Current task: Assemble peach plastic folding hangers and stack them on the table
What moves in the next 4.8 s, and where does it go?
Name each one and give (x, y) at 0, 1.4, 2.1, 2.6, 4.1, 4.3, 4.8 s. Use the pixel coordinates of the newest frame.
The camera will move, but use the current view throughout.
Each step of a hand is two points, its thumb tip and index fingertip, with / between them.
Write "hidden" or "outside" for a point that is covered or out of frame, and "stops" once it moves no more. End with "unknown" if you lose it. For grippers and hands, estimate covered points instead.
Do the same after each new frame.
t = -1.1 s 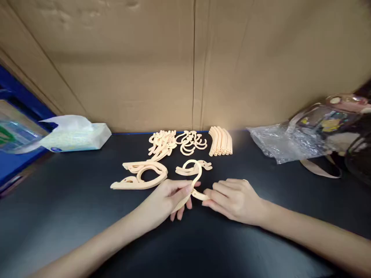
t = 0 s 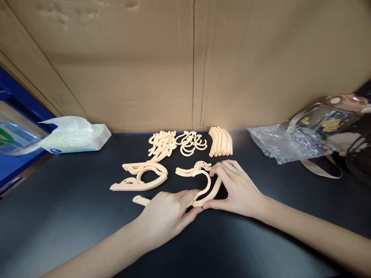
peach folding hanger body with hook: (198, 198) (201, 199) (222, 178) (223, 175) (227, 170) (227, 171) (225, 174)
peach hanger extension arm with small hook: (188, 172) (188, 172) (188, 172) (186, 170) (189, 181) (192, 188) (191, 199)
peach hanger extension arm with small hook: (199, 165) (199, 165) (199, 165) (197, 165) (188, 177) stops
left hand: (199, 207)/(191, 211) (202, 211)/(200, 202) (196, 194)/(201, 188) (192, 192)/(199, 173) (190, 187)/(187, 184) (194, 192)/(188, 193) (200, 203)/(190, 205)
right hand: (203, 207)/(210, 179) (205, 197)/(207, 185) (229, 163)/(217, 156) (231, 163)/(220, 163) (210, 194)/(210, 182) (211, 194)/(211, 185) (209, 197)/(209, 189)

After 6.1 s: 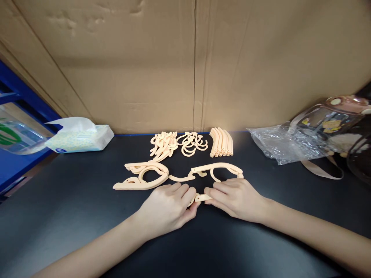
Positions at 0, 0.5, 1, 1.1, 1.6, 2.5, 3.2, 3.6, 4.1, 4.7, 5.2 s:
peach folding hanger body with hook: (224, 178) (223, 177) (218, 182) (217, 183) (219, 186) (222, 175) (219, 173) (217, 173) (206, 183) (196, 188) (197, 198)
peach hanger extension arm with small hook: (191, 202) (191, 202) (179, 199) (177, 198) (165, 195) (198, 178) (208, 185) (202, 180) (195, 175) (187, 168) (190, 176)
peach hanger extension arm with small hook: (190, 177) (190, 177) (190, 177) (190, 177) (190, 177) (190, 177) (190, 177) (190, 177) hidden hidden (206, 176)
left hand: (195, 199)/(187, 204) (198, 201)/(190, 204) (199, 206)/(194, 208) (198, 208)/(193, 209) (193, 223)/(192, 224) (190, 208)/(200, 200) (195, 205)/(206, 200) (191, 204)/(207, 201) (190, 190)/(196, 189) (182, 178)/(191, 174) (194, 188)/(194, 181)
right hand: (207, 201)/(208, 194) (207, 200)/(209, 194) (214, 194)/(213, 186) (216, 184)/(215, 182) (216, 173)/(209, 169) (224, 160)/(215, 154) (221, 164)/(212, 156) (218, 168)/(210, 159) (214, 188)/(201, 178) (211, 206)/(201, 184) (212, 179)/(206, 168)

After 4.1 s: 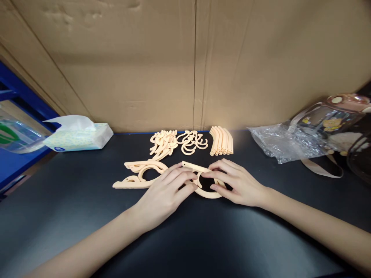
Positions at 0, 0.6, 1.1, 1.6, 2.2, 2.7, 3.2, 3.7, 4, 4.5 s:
peach folding hanger body with hook: (206, 181) (196, 187) (197, 196) (193, 202) (185, 199) (180, 196) (180, 195) (176, 206) (184, 208) (189, 192)
peach hanger extension arm with small hook: (195, 173) (187, 167) (190, 174) (189, 176) (191, 177) (190, 175) (190, 173) (186, 191) hidden hidden
peach hanger extension arm with small hook: hidden hidden (206, 175) (222, 181) (221, 173) (220, 174) (218, 176) (218, 175) (220, 182) (214, 181)
left hand: (190, 189)/(196, 188) (182, 177)/(191, 173) (194, 187)/(194, 179) (184, 187)/(190, 175) (184, 181)/(186, 181) (181, 177)/(185, 176) (179, 175)/(183, 177) (177, 177)/(187, 175) (198, 207)/(196, 200) (194, 195)/(197, 195)
right hand: (214, 187)/(202, 176) (212, 205)/(201, 183) (212, 178)/(206, 167) (223, 169)/(212, 172) (214, 172)/(221, 169) (218, 173)/(221, 176) (216, 176)/(219, 177) (216, 175)/(218, 177) (217, 181)/(216, 184) (216, 182)/(218, 189)

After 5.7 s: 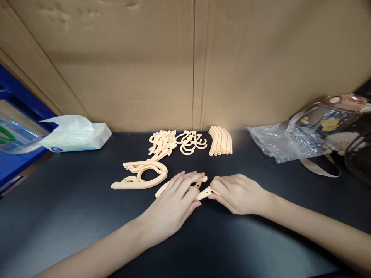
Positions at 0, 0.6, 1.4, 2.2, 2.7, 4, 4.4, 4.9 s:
peach folding hanger body with hook: (185, 191) (187, 192) (192, 191) (192, 180) (193, 181) (191, 183) (191, 185) (190, 182)
peach hanger extension arm with small hook: (197, 185) (199, 187) (201, 185) hidden hidden (202, 173) (202, 172) (201, 170)
peach hanger extension arm with small hook: (213, 191) (214, 194) (220, 202) (214, 184) (216, 187) (215, 194) (216, 196) (214, 192)
left hand: (197, 200)/(201, 195) (197, 204)/(208, 191) (199, 202)/(199, 196) (190, 189)/(197, 182) (191, 190)/(194, 191) (200, 200)/(196, 176) (201, 204)/(194, 181) (198, 200)/(191, 185)
right hand: (211, 195)/(217, 194) (211, 197)/(217, 194) (211, 210)/(220, 196) (208, 199)/(202, 172) (209, 201)/(203, 180) (217, 201)/(218, 201) (218, 205)/(218, 204) (221, 199)/(216, 199)

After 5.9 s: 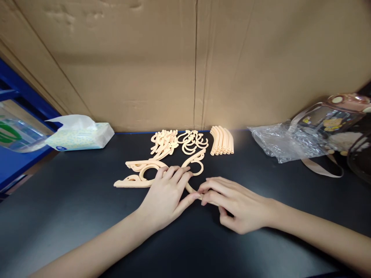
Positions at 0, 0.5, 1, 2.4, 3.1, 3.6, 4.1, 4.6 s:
peach folding hanger body with hook: (190, 176) (205, 190) (204, 191) (206, 194) (201, 181) (201, 181) (200, 184) (193, 176)
peach hanger extension arm with small hook: (197, 157) (195, 172) (194, 173) (192, 198) (187, 188) (187, 189) (185, 192) (179, 183)
peach hanger extension arm with small hook: (211, 181) (213, 173) (206, 172) (195, 185) (189, 174) (189, 175) hidden hidden
left hand: (198, 192)/(194, 178) (184, 186)/(196, 176) (184, 187)/(196, 179) (201, 212)/(202, 180) (198, 200)/(194, 168) (200, 205)/(194, 168) (199, 205)/(196, 169) (186, 190)/(196, 159)
right hand: (223, 209)/(203, 208) (221, 174)/(213, 178) (212, 181)/(208, 178) (212, 189)/(205, 178) (215, 173)/(223, 181) (215, 174)/(223, 183) (215, 176)/(221, 186) (231, 154)/(214, 170)

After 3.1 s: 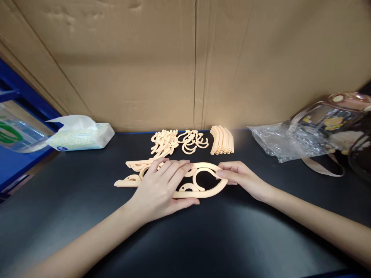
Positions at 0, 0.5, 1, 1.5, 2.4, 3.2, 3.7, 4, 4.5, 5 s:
peach folding hanger body with hook: (201, 180) (201, 181) (200, 183) (193, 175) (145, 171) stops
peach hanger extension arm with small hook: (187, 188) (187, 188) (185, 191) (179, 182) (129, 176) stops
peach hanger extension arm with small hook: (189, 173) (189, 174) hidden hidden (134, 164) stops
left hand: (198, 199)/(194, 167) (200, 204)/(194, 168) (199, 204)/(196, 169) (186, 189)/(196, 159) (134, 179)/(144, 154) (139, 184)/(150, 159) (140, 183)/(151, 160) (139, 184)/(151, 160) (140, 184)/(152, 160) (140, 187)/(151, 157)
right hand: (215, 173)/(223, 180) (215, 173)/(223, 182) (215, 175)/(221, 185) (231, 153)/(214, 169) (215, 187)/(204, 166) unknown

